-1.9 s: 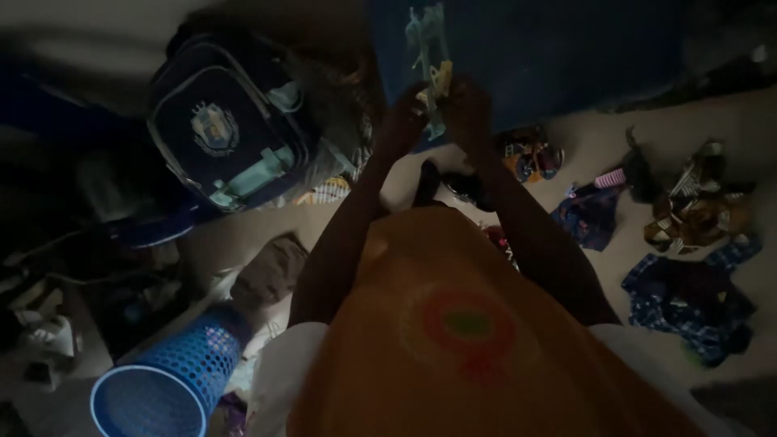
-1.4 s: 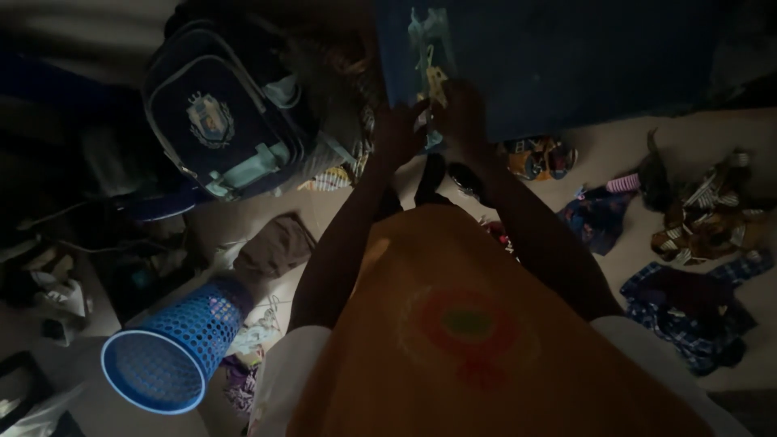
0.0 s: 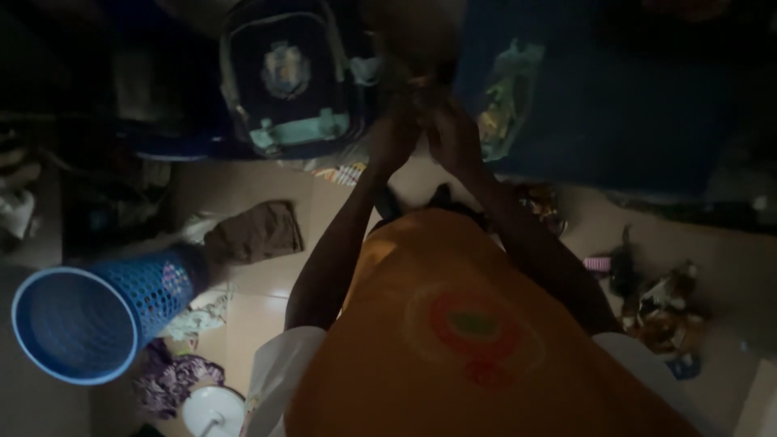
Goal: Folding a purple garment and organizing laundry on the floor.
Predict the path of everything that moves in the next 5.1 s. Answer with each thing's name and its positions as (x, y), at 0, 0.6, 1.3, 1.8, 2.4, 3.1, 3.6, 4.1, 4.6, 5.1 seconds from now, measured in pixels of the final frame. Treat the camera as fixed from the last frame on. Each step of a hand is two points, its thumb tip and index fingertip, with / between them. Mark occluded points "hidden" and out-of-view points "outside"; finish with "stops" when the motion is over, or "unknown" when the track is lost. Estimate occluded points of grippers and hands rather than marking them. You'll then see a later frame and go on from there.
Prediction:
left hand: (417, 125)/(413, 110) (321, 180)/(316, 171) (330, 279)/(296, 273) (339, 331)/(311, 327) outside outside outside outside outside outside
right hand: (429, 118)/(420, 100) (334, 182)/(324, 178) (315, 296)/(315, 277) (305, 398)/(282, 429) outside outside outside outside outside outside

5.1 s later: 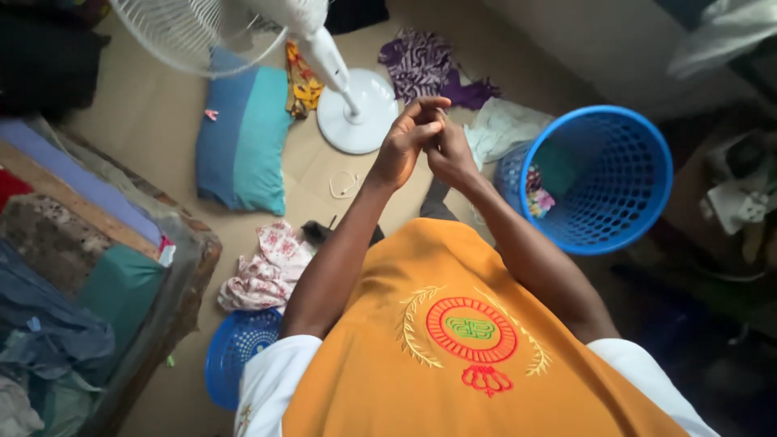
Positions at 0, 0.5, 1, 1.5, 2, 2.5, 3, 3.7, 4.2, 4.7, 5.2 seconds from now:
lime green brush with black bristles: (446, 121) (446, 121) (446, 121) (446, 121) (446, 121) (446, 121) (445, 123) (445, 96) (437, 60) (447, 74) (480, 104)
left hand: (434, 126)/(444, 102) (463, 61)/(471, 44) (427, 23)/(447, 16) (423, 53)/(426, 52) (430, 102)/(429, 101) (432, 128)/(430, 127) (431, 138)/(430, 137) (441, 122)/(441, 123) (445, 80)/(438, 75) (454, 74)/(450, 74) (467, 71)/(463, 64)
right hand: (429, 137)/(420, 119) (445, 89)/(446, 69) (423, 61)/(425, 65) (424, 66)/(429, 63) (437, 102)/(440, 101) (446, 134)/(446, 135) (441, 139)/(448, 138) (445, 130)/(442, 135) (449, 114)/(445, 116) (460, 118)/(466, 114) (493, 155)/(497, 143)

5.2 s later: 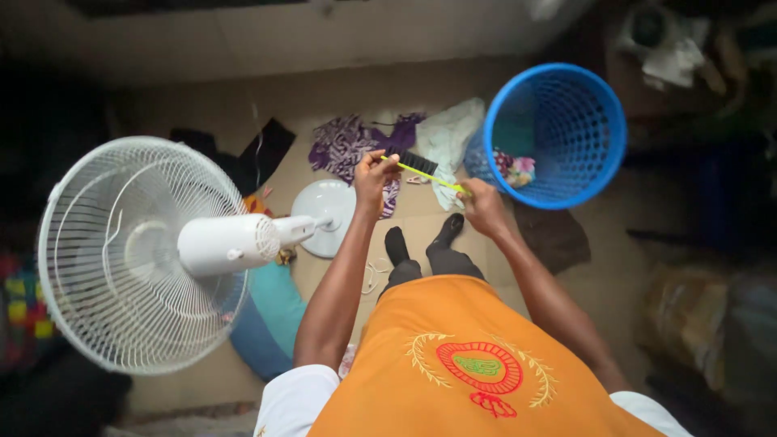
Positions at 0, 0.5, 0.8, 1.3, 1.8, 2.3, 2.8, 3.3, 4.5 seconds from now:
lime green brush with black bristles: (424, 172) (547, 204) (609, 213) (705, 280) outside outside outside outside outside
left hand: (394, 156)/(386, 151) (523, 190)/(522, 181) (580, 190)/(575, 181) (670, 225)/(662, 217) (771, 322)/(774, 311) outside outside outside outside
right hand: (462, 194)/(458, 185) (559, 232)/(562, 220) (603, 245)/(609, 234) (672, 308)/(681, 301) (721, 392)/(732, 392) (768, 427)/(770, 430) outside outside outside

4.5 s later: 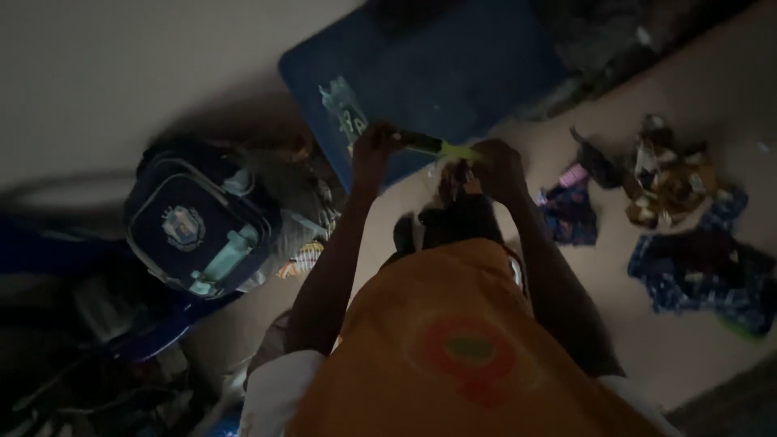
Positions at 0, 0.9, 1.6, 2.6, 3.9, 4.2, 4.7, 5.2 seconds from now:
lime green brush with black bristles: (435, 146) (436, 2) outside outside hidden hidden hidden hidden
left hand: (397, 133)/(395, 126) (398, 36)/(400, 35) (398, 21)/(390, 13) (414, 48)/(413, 42) (333, 316)/(325, 310) (326, 382)/(319, 378) outside outside
right hand: (475, 163)/(475, 147) (469, 5)/(481, 12) outside (431, 39)/(430, 40) (336, 317)/(333, 315) (324, 378)/(322, 376) outside outside

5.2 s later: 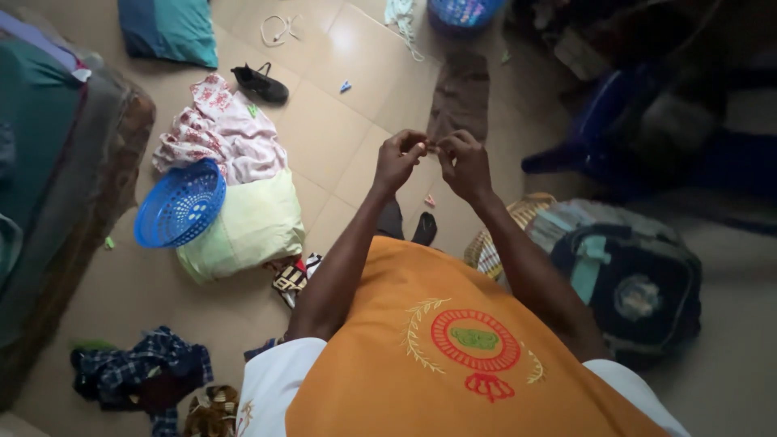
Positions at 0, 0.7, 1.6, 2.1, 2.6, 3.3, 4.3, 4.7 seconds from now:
left hand: (422, 144)/(426, 138) (341, 20)/(345, 15) outside outside outside outside outside outside
right hand: (438, 149)/(439, 146) (347, 23)/(345, 18) outside outside outside outside outside outside

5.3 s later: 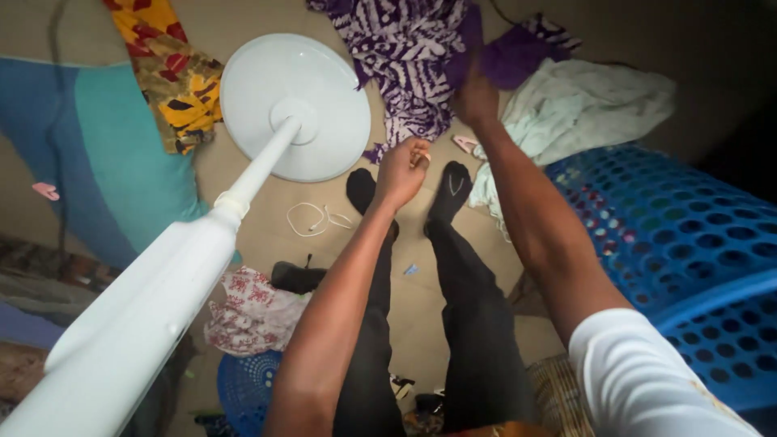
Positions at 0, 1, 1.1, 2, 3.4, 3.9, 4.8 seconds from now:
purple patterned garment: (425, 58) (571, 409) outside outside outside outside outside
left hand: (427, 157)/(427, 145) outside/(528, 405) outside unknown
right hand: (458, 94)/(481, 46) outside outside outside outside outside outside

